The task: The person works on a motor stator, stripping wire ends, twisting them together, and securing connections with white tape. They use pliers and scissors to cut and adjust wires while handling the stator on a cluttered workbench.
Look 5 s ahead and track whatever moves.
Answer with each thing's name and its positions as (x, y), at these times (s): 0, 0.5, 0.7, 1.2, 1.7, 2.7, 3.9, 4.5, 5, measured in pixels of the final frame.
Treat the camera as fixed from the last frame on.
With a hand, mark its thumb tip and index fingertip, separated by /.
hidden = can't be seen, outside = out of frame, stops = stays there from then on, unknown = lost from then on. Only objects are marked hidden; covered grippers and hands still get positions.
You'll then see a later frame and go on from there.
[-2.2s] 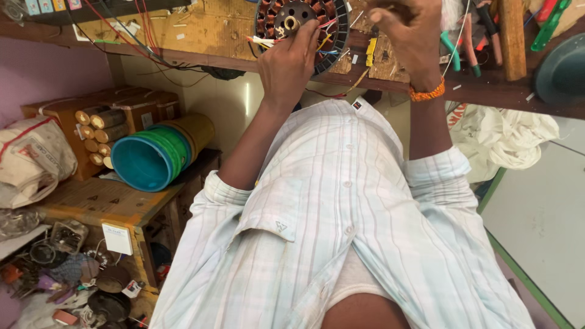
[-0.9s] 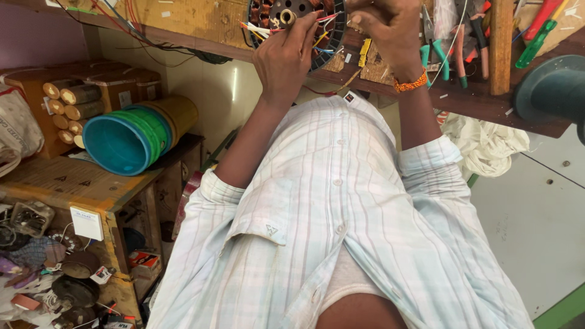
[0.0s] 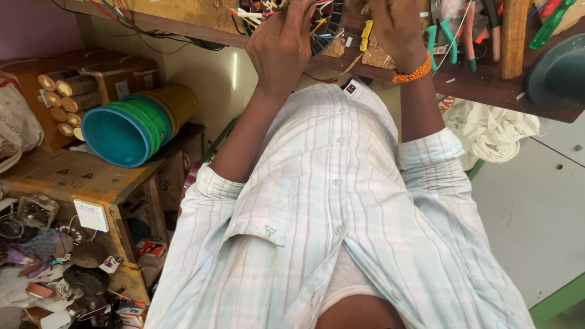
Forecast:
yellow-handled wired soldering tool: (367, 34) (367, 34) (367, 34) (388, 24) (351, 20) stops
left hand: (309, 9)/outside (309, 14)/outside (312, 12)/outside (312, 13)/outside (312, 8)/outside (311, 8)/outside (314, 9)/outside stops
right hand: outside (370, 1)/(377, 8) (388, 12)/(383, 29) (394, 13)/(391, 14) (354, 14)/(350, 13) (349, 16)/(348, 14) (352, 17)/(349, 18) stops

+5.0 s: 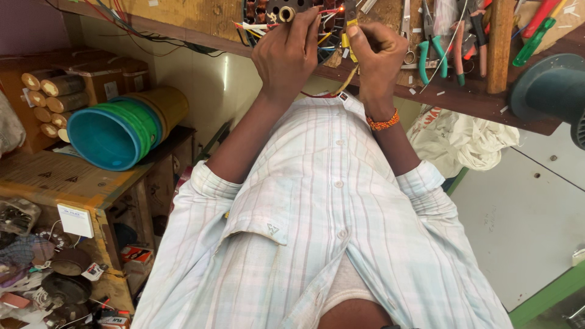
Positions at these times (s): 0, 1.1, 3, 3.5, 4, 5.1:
left hand: (318, 18)/(315, 10) (318, 20)/(315, 11) (319, 16)/outside (324, 16)/(317, 8) (317, 32)/(313, 20) (238, 28)/(236, 28)
right hand: (353, 28)/(349, 30) (352, 29)/(349, 31) outside (392, 52)/(386, 47) (386, 58)/(380, 55) (406, 76)/(402, 72)

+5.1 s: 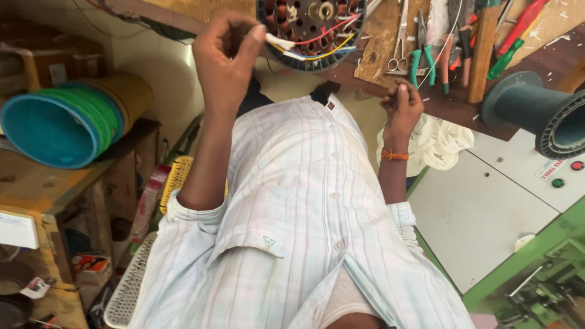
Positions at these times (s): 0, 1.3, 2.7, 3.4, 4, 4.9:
copper-wound motor stator with lead wires: (311, 15) (311, 18) (321, 36) (320, 11) (322, 18) (318, 41)
left hand: (261, 26)/(258, 26) (296, 69)/(291, 49) (136, 44)/(83, 18) (259, 35)/(263, 11) outside (295, 48)/(308, 37)
right hand: (402, 87)/(398, 82) (303, 62)/(309, 54) (316, 82)/(323, 59) (366, 14)/outside (381, 50)/(374, 40) (339, 55)/(347, 52)

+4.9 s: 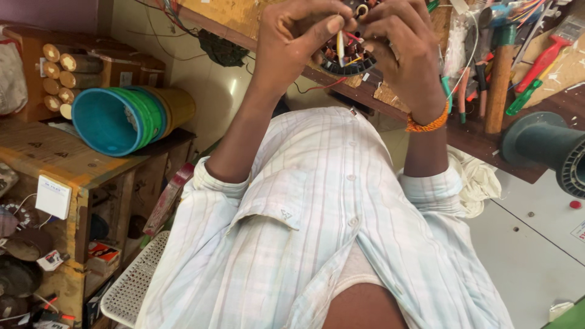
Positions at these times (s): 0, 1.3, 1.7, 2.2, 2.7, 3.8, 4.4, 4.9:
copper-wound motor stator with lead wires: (352, 23) (357, 25) (360, 20) (357, 15) (363, 9) stops
left hand: (335, 19)/(345, 13) (332, 23)/(333, 14) (337, 36)/(340, 32) (326, 35)/(331, 32) (324, 34)/(327, 27) (361, 47)/(361, 33) (362, 41)/(362, 30) (357, 45)/(355, 36)
right hand: (368, 42)/(374, 37) (370, 68)/(370, 59) (353, 68)/(358, 53) (360, 55)/(366, 50) (349, 69)/(357, 60) (365, 46)/(372, 39) stops

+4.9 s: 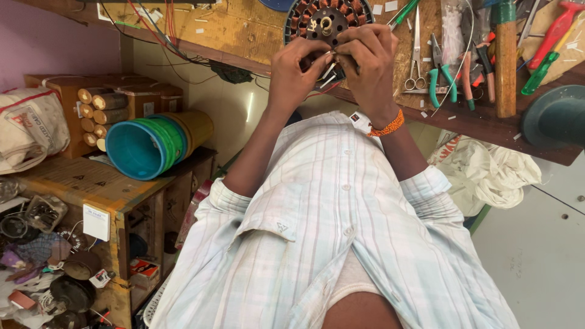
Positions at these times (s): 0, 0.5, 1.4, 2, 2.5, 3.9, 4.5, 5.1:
left hand: (330, 55)/(326, 47) (325, 59)/(322, 48) (325, 53)/(324, 41) (329, 56)/(328, 49) (324, 56)/(323, 51) (321, 72)/(313, 44) (316, 62)/(314, 54) (306, 72)/(302, 60)
right hand: (337, 54)/(341, 51) (334, 53)/(338, 48) (340, 63)/(340, 50) (339, 55)/(339, 48) (335, 56)/(338, 53) (328, 62)/(329, 56) (323, 61)/(326, 55) (321, 59)/(324, 55)

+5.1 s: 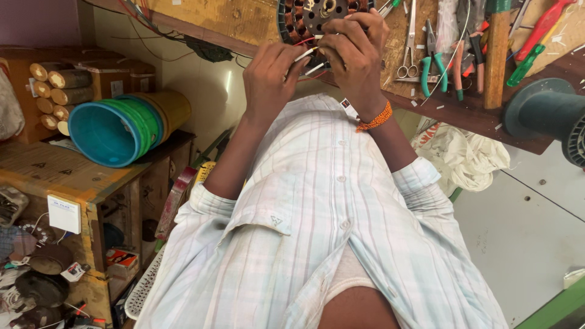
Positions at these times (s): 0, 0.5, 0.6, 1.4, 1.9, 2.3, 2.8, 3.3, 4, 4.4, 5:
left hand: (305, 59)/(302, 45) (315, 53)/(312, 43) (317, 52)/(315, 41) (315, 54)/(315, 40) (304, 72)/(300, 59) (299, 68)/(296, 60) (303, 66)/(298, 55) (302, 67)/(302, 60) (297, 69)/(294, 64) (303, 64)/(301, 53) (319, 64)/(318, 55)
right hand: (321, 45)/(325, 41) (330, 47)/(327, 40) (341, 43)/(337, 38) (331, 64)/(335, 57) (312, 67)/(315, 63) (313, 67)/(314, 60) (317, 60)/(317, 60) (314, 63)/(316, 61) (310, 68)/(313, 66) (366, 62)/(365, 57) (382, 69)/(383, 69)

